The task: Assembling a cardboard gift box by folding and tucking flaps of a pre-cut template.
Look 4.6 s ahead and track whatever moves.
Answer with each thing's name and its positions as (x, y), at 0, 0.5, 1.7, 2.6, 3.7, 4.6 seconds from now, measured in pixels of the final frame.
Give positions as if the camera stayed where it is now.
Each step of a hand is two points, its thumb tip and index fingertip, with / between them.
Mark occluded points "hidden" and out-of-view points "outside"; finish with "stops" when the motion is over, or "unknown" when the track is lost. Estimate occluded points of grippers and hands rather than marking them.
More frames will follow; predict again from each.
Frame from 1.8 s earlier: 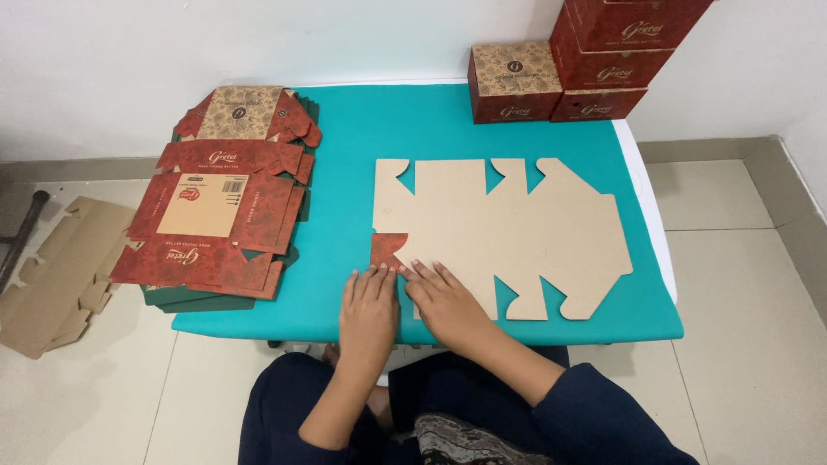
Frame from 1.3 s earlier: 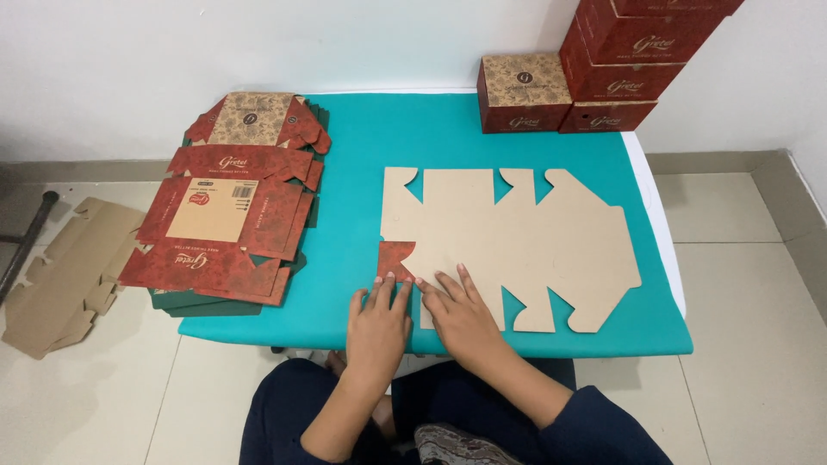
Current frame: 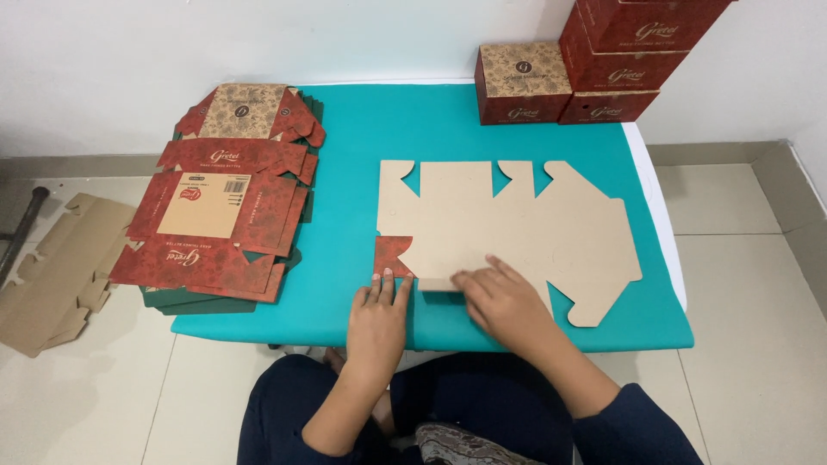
left hand: (397, 303)/(410, 273) (407, 304)/(424, 274) (418, 302)/(422, 275) (517, 333)/(514, 277) (510, 342)/(491, 287) (509, 336)/(489, 285)
right hand: (465, 295)/(456, 277) (458, 271)/(448, 262) (446, 296)/(434, 277) (513, 314)/(521, 278) (503, 306)/(505, 286) (530, 310)/(527, 287)

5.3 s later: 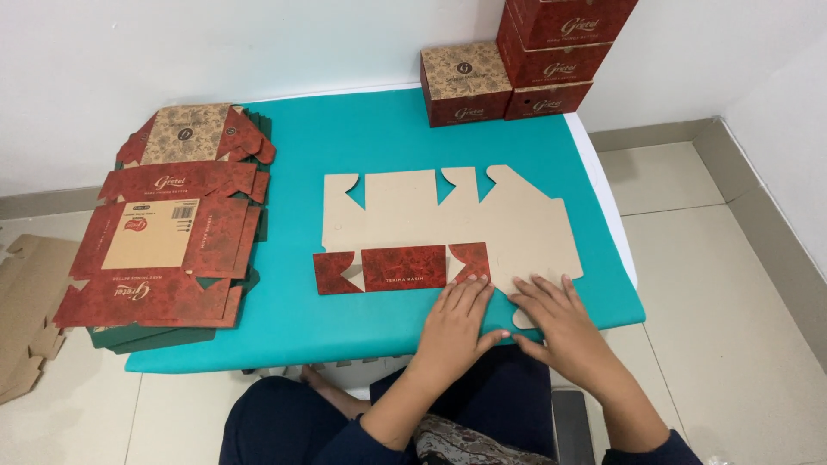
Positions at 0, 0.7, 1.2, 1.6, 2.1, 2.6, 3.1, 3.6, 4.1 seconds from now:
red and tan cardboard box template: (448, 240) (443, 237) (444, 234) (447, 234) (420, 238) (404, 227) (389, 225) (380, 209) (384, 210)
left hand: (509, 333)/(487, 285) (521, 328)/(490, 282) (527, 345)/(491, 282) (522, 339)/(493, 284) (449, 328)/(432, 295) (385, 330)/(381, 315) (355, 344)/(357, 324) (358, 346)/(336, 311) (366, 362)/(352, 313)
right hand: (514, 342)/(512, 298) (529, 278)/(525, 266) (551, 285)/(548, 279) (584, 268)/(571, 251) (509, 338)/(509, 333) (402, 344)/(392, 329) (388, 340)/(380, 324) (369, 319)/(359, 308) (373, 336)/(363, 309)

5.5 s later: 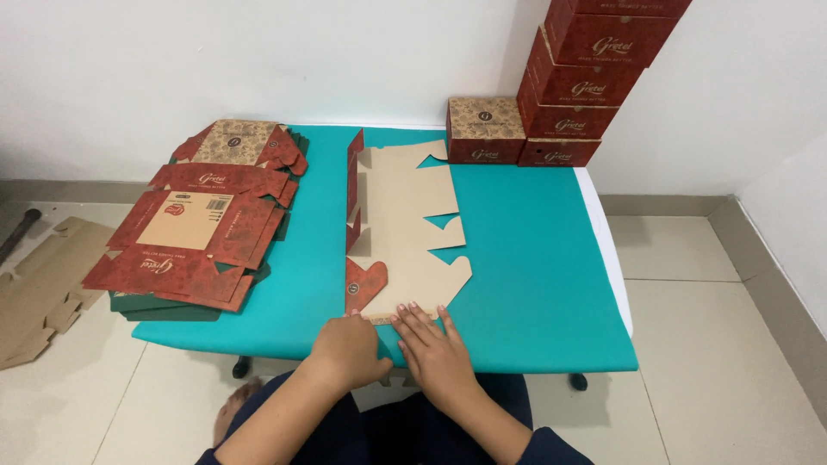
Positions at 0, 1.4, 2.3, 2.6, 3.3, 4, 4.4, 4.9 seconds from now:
red and tan cardboard box template: (406, 231) (402, 239) (403, 232) (406, 236) (387, 266) (464, 293) (459, 281) (461, 286)
left hand: (381, 358)/(356, 349) (383, 370)/(373, 329) (377, 359)/(368, 334) (376, 362)/(368, 333) (363, 378)/(371, 362) (339, 301)/(349, 288) (342, 304)/(336, 306) (342, 307)/(338, 296)
right hand: (399, 344)/(395, 316) (413, 347)/(410, 321) (365, 351)/(364, 336) (423, 339)/(418, 330) (398, 388)/(402, 327) (375, 315)/(372, 305) (379, 281)/(384, 250) (347, 327)/(350, 307)

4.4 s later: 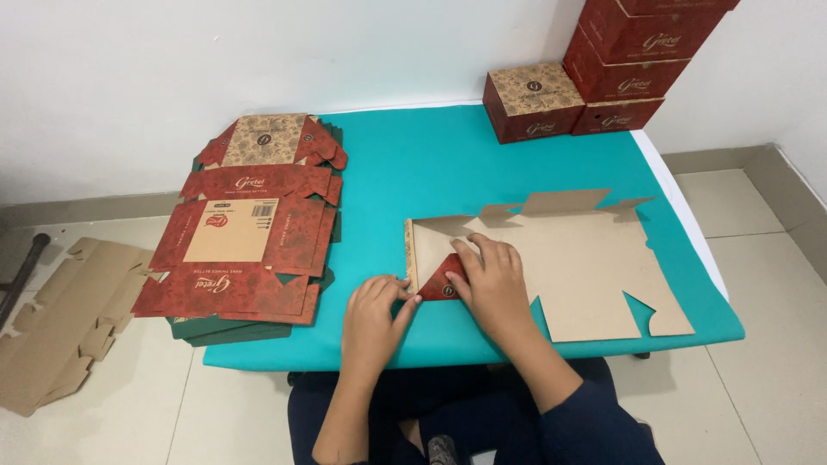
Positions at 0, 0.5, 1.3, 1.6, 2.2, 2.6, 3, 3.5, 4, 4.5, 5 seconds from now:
left hand: (417, 299)/(410, 302) (414, 303)/(409, 292) (423, 321)/(414, 299) (420, 315)/(416, 297) (469, 329)/(471, 287) (469, 327)/(471, 293) (472, 325)/(472, 298) (473, 326)/(481, 301) (472, 325)/(481, 298) (472, 328)/(483, 300) (503, 326)/(501, 293)
right hand: (449, 272)/(453, 239) (427, 323)/(427, 302) (428, 320)/(428, 295) (472, 311)/(473, 297) (475, 325)/(473, 312) (508, 354)/(504, 299) (497, 285)/(516, 247) (487, 317)/(480, 294) (506, 330)/(504, 296) (515, 331)/(505, 297) (505, 327)/(500, 297)

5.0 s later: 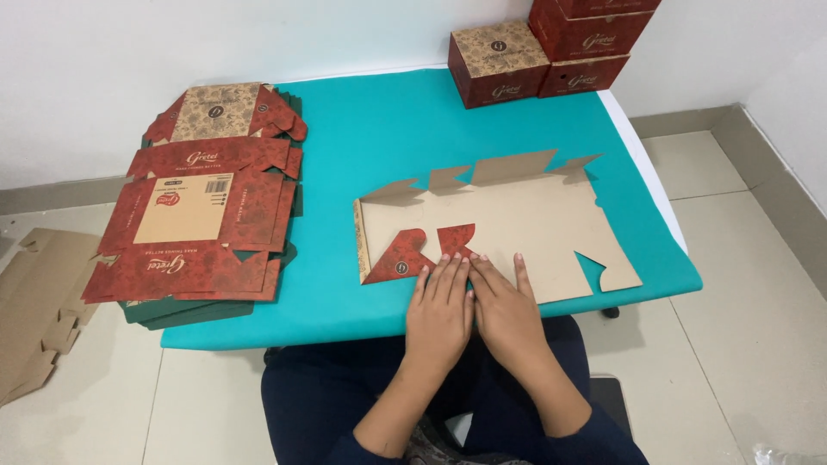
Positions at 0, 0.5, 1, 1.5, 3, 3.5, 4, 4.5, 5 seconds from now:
red and tan cardboard box template: (492, 230) (474, 237) (472, 233) (469, 235) (469, 228) (476, 227) (463, 231) (444, 235) (438, 234)
left hand: (471, 292)/(468, 260) (469, 302)/(457, 262) (496, 316)/(471, 267) (501, 338)/(471, 268) (499, 335)/(469, 266) (498, 336)/(473, 264) (528, 327)/(510, 258) (522, 297)/(499, 259) (534, 307)/(522, 255)
right hand: (474, 293)/(468, 264) (510, 280)/(511, 250) (493, 273)/(490, 258) (491, 296)/(484, 272) (531, 276)/(544, 255) (534, 265)/(546, 248) (520, 278)/(528, 253) (561, 268)/(579, 229) (549, 257)/(560, 239)

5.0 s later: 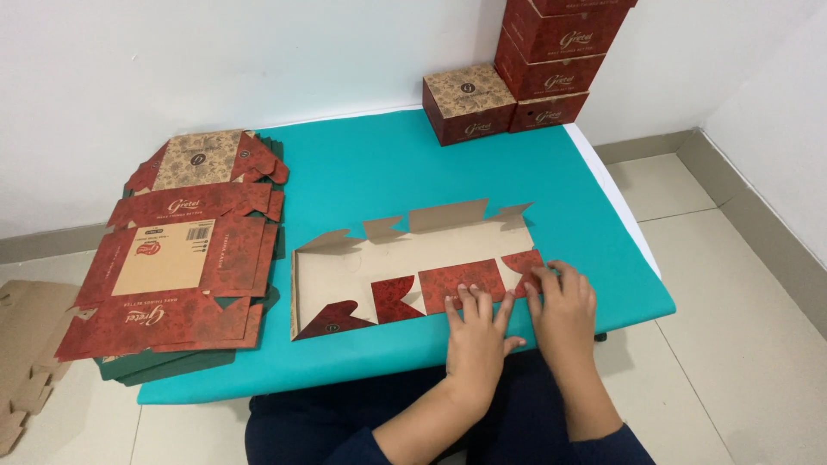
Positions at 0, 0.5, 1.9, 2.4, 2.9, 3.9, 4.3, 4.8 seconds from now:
left hand: (520, 338)/(505, 286) (519, 337)/(505, 288) (519, 336)/(505, 288) (527, 341)/(513, 292) (519, 342)/(509, 290) (496, 325)/(486, 276) (463, 219)/(450, 184) (477, 253)/(474, 221)
right hand: (530, 287)/(539, 270) (546, 306)/(544, 287) (538, 316)/(531, 294) (556, 293)/(547, 295) (550, 294)/(538, 294) (545, 285)/(548, 268) (549, 298)/(546, 281) (534, 296)/(532, 267)

